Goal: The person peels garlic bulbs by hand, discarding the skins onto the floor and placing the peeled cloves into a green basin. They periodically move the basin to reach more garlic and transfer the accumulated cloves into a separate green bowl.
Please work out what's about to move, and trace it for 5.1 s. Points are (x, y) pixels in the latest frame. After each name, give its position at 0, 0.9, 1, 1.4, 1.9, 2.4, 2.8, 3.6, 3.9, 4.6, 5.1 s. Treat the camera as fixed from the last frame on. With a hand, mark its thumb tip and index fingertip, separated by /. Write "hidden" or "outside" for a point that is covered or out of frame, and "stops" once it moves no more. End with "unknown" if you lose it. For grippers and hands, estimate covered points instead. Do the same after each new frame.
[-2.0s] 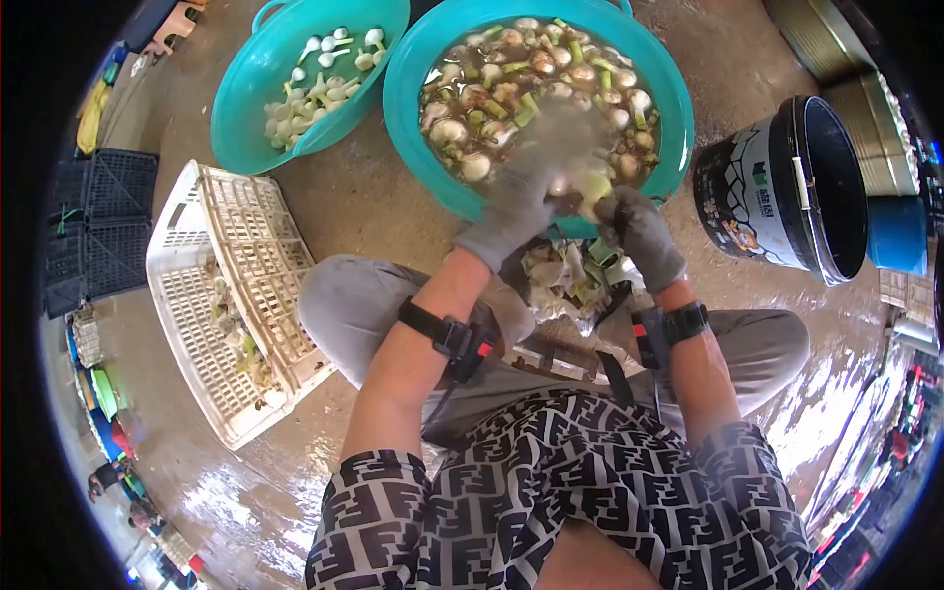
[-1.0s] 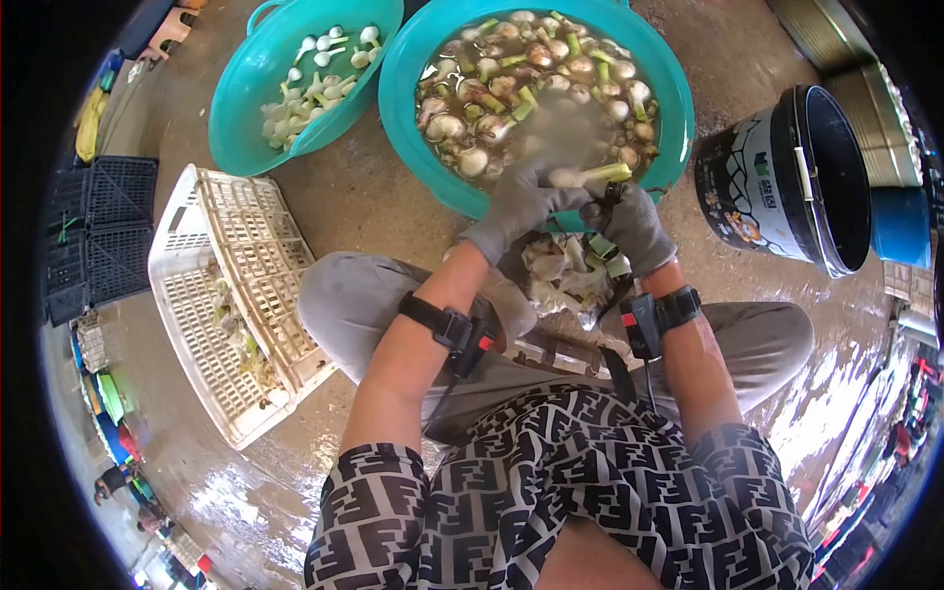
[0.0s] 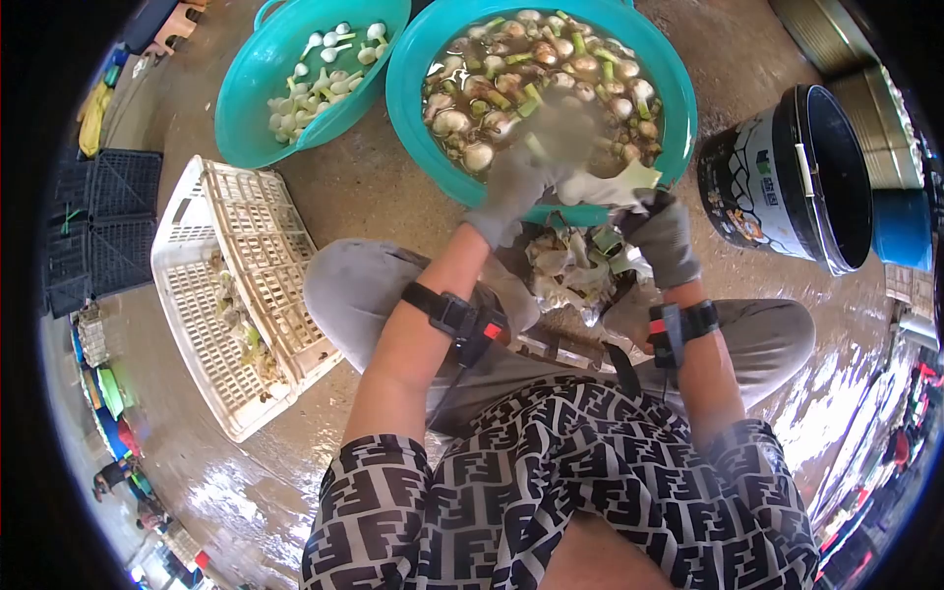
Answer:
garlic bulb with green stalk: (565, 180) (571, 179) (525, 132) (334, 61) hidden hidden hidden hidden hidden hidden hidden
garlic bulb with green stalk: hidden hidden hidden (570, 193) (547, 197) (568, 175) (566, 170) (567, 179) (563, 164) (552, 167) (562, 182)
left hand: (567, 168)/(555, 165) (557, 161)/(553, 150) (494, 122)/(502, 108) (474, 92)/(498, 91) (526, 126)/(521, 125) (587, 201)/(574, 146) (544, 133)/(569, 149) (557, 147)/(552, 153) (541, 151)/(549, 156) (527, 149)/(537, 146) (563, 170)/(553, 160)
right hand: (618, 212)/(624, 203) (611, 184)/(613, 176) (622, 191)/(621, 185) (584, 181)/(582, 178) (559, 188)/(557, 179) (584, 190)/(576, 169) (588, 191)/(587, 178) (589, 202)/(592, 175) (612, 208)/(618, 189) (570, 181)/(586, 166) (591, 190)/(592, 185)

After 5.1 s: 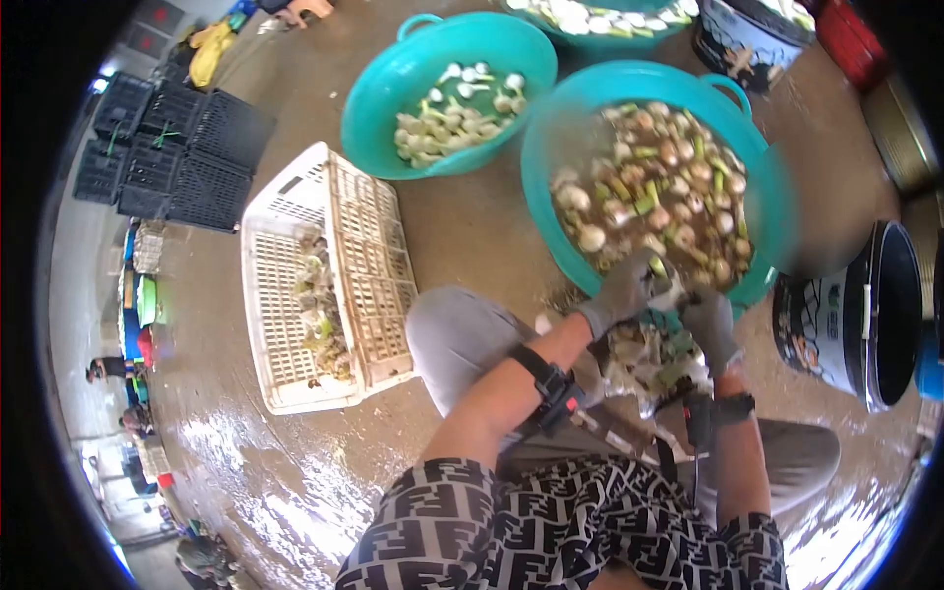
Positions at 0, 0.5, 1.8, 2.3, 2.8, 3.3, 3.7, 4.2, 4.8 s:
garlic bulb with green stalk: (662, 286) (495, 71) (475, 93) stops
garlic bulb with green stalk: hidden (688, 240) (667, 274) (659, 268) (662, 297) (670, 275) (674, 288) (687, 298) hidden
left hand: (670, 280)/(663, 267) (537, 133)/(569, 123) (677, 273)/(676, 259) (657, 249)/(659, 265) (674, 288)/(665, 274) (664, 266)/(665, 246) (675, 285)/(675, 268) (684, 295)/(692, 267) (688, 267)/(685, 253)
right hand: (686, 300)/(687, 295) (699, 276)/(706, 261) (697, 283)/(693, 279) (694, 303)/(691, 297) (713, 320)/(717, 310) (712, 352)/(719, 333) (691, 300)/(702, 287) (689, 348)/(707, 311) (712, 279)/(719, 265)

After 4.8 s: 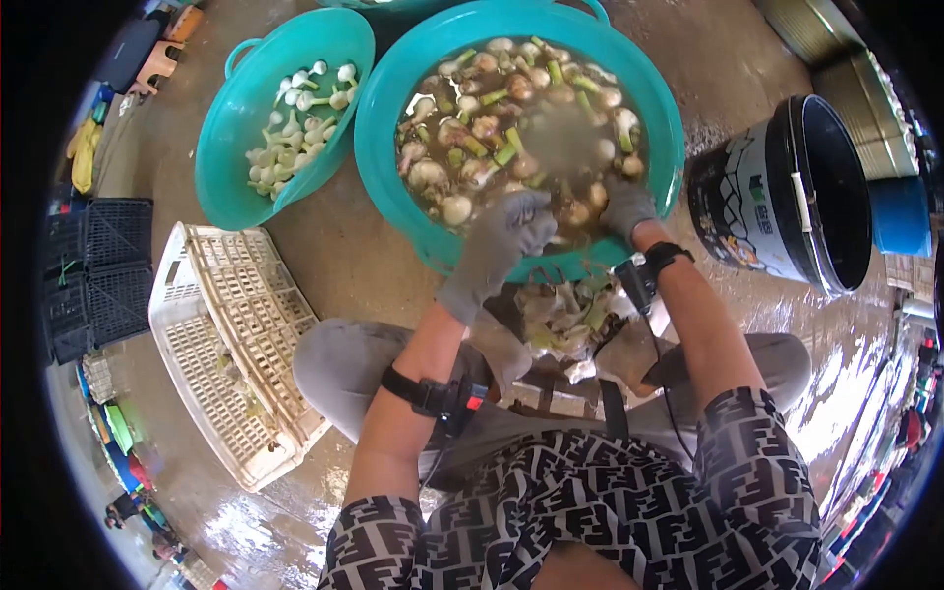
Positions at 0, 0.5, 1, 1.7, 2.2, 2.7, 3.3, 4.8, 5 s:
garlic bulb with green stalk: (597, 195) (568, 226) (564, 226) (553, 222) (546, 230) (485, 175) (757, 198) hidden hidden
left hand: (550, 221)/(547, 201) (571, 270)/(556, 195) (583, 277)/(560, 210) (552, 229)/(550, 225) (548, 229)/(527, 214) (459, 186)/(479, 184) (498, 204)/(508, 191) (574, 270)/(566, 226) (578, 272)/(567, 221)
right hand: (604, 208)/(609, 190) (592, 235)/(584, 222) (586, 258)/(580, 235) (577, 261)/(576, 248) (583, 275)/(585, 257) (645, 297)/(655, 281) (730, 219)/(714, 188) (586, 243)/(582, 241) (579, 238)/(576, 238)

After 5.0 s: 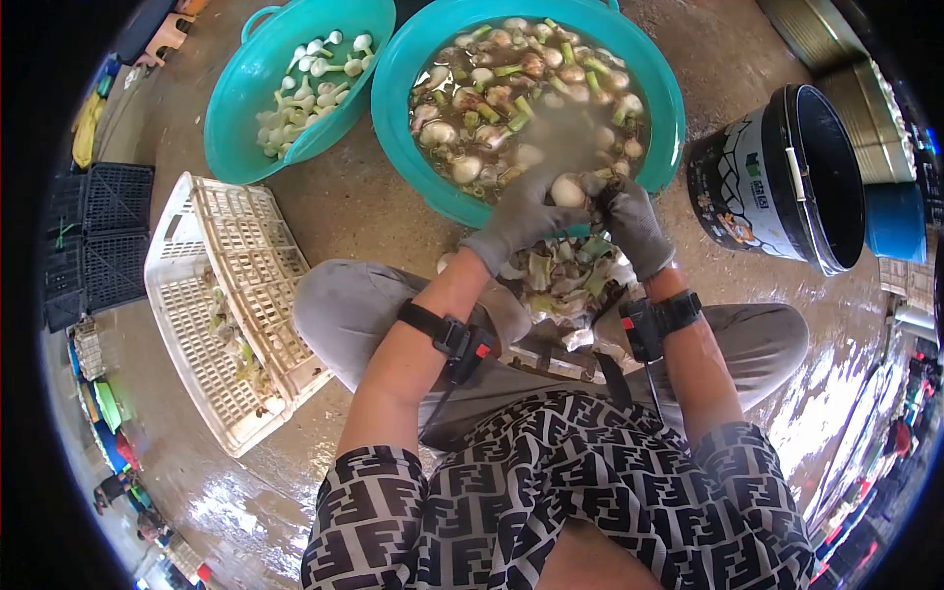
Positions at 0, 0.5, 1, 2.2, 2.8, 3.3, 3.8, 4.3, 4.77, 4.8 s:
garlic bulb with green stalk: (569, 190) (559, 179) (562, 186) (792, 180) hidden hidden hidden hidden hidden hidden
garlic bulb with green stalk: hidden hidden hidden hidden (587, 185) (562, 183) (558, 188) (556, 191) (547, 176) (550, 178)
left hand: (586, 214)/(577, 168) (546, 148)/(566, 165) (567, 164)/(547, 161) (557, 167)/(554, 164) (562, 166)/(553, 157) (581, 203)/(562, 165) (556, 171)/(559, 184) (562, 183)/(538, 175) (535, 162)/(536, 160) (539, 168)/(539, 163)
right hand: (588, 183)/(584, 185) (588, 196)/(589, 180) (595, 212)/(591, 195) (732, 156)/(713, 146) (595, 172)/(599, 171) (584, 187)/(580, 187) (579, 206)/(577, 189) (589, 215)/(584, 199) (611, 239)/(608, 218) (606, 229)/(605, 208)

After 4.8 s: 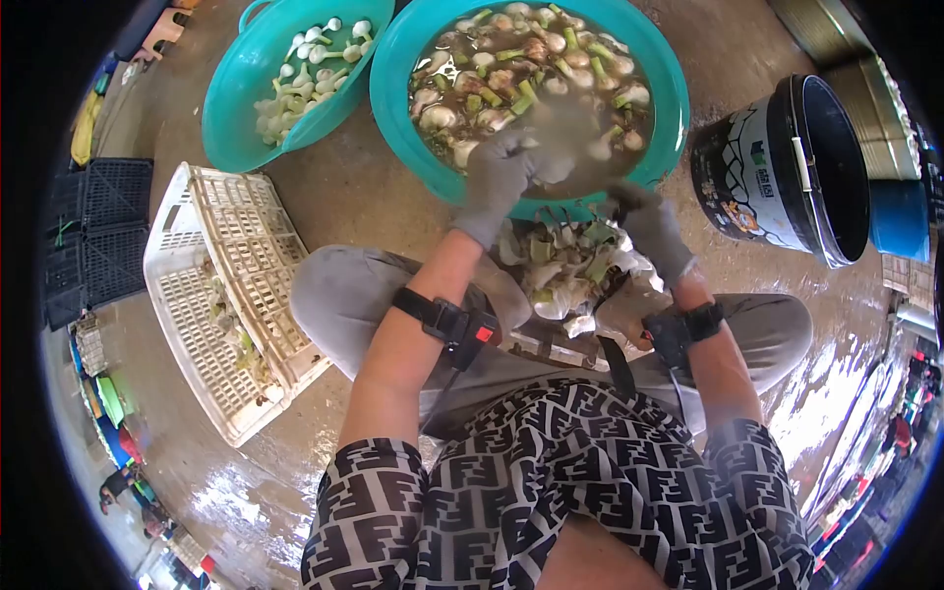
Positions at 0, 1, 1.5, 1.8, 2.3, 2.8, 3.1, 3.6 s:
garlic bulb with green stalk: (552, 161) (593, 188) (844, 196) hidden hidden hidden hidden hidden
garlic bulb with green stalk: (600, 149) (600, 149) (600, 149) (583, 158) (567, 166) (566, 161) (557, 149) (559, 172)
left hand: (541, 151)/(541, 145) (562, 159)/(566, 153) (547, 134)/(553, 134) (549, 133)/(545, 130) (578, 196)/(561, 151) (548, 143)/(567, 159) (545, 142)/(559, 155) (554, 160)/(542, 159)
right hand: (609, 214)/(608, 192) (611, 193)/(604, 180) (611, 152)/(610, 146) (586, 147)/(581, 143) (571, 183)/(571, 164) (593, 184)/(587, 175) (590, 188)/(586, 177) (602, 206)/(611, 191)

